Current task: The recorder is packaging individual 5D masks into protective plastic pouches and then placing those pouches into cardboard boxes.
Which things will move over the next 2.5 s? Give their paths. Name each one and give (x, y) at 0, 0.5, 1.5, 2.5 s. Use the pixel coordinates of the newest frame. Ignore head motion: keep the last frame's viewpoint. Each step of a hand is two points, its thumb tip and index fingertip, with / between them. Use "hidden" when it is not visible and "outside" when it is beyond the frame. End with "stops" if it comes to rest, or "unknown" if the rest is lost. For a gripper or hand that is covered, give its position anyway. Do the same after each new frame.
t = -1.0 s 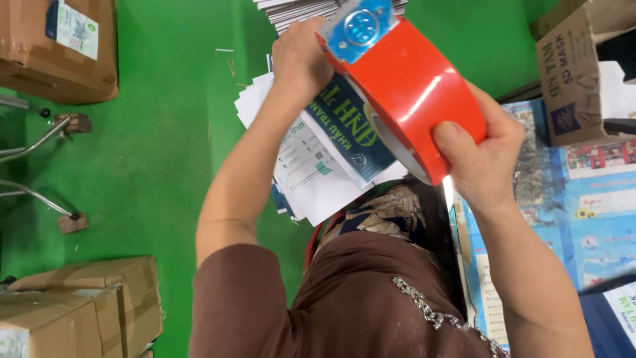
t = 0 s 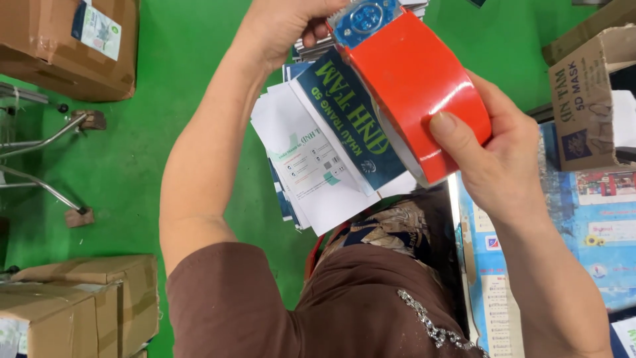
red tape dispenser: (412, 92) (382, 59) (470, 180) (572, 215)
white and blue printed mask box: (343, 124) (345, 121) (387, 101) (401, 92)
left hand: outside/(332, 15) (318, 45)/(323, 53) (351, 50)/(327, 63) (274, 61)/(278, 58)
right hand: (433, 119)/(445, 70) (383, 42)/(388, 30) (438, 212)/(472, 177) (442, 203)/(451, 185)

